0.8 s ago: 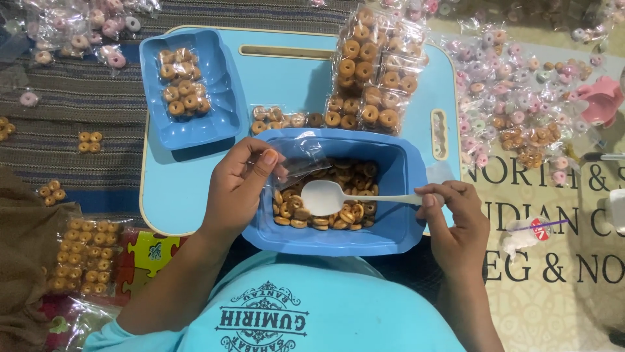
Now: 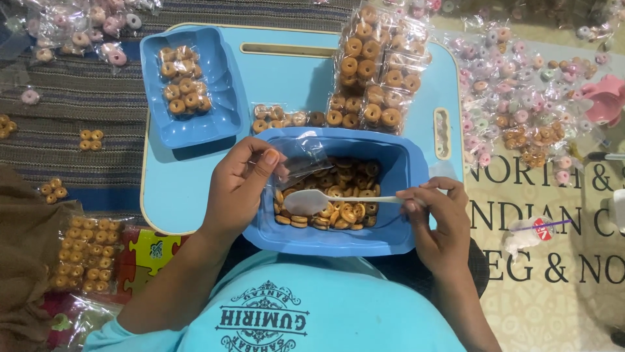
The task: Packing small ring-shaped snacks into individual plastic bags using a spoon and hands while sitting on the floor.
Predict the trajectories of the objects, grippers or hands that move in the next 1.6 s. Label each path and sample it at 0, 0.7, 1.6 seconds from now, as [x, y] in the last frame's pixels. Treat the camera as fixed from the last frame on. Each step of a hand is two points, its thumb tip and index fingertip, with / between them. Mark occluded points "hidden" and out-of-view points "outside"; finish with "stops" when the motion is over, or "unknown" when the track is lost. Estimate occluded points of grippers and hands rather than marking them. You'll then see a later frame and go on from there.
white plastic spoon: [348, 199] [342, 203] [481, 199]
small clear plastic bag: [301, 161] [302, 159] [336, 193]
left hand: [270, 153]/[283, 159] [272, 156]/[284, 161] [311, 188]/[318, 187]
right hand: [408, 200]/[395, 193] [400, 198]/[387, 192] [592, 240]/[601, 228]

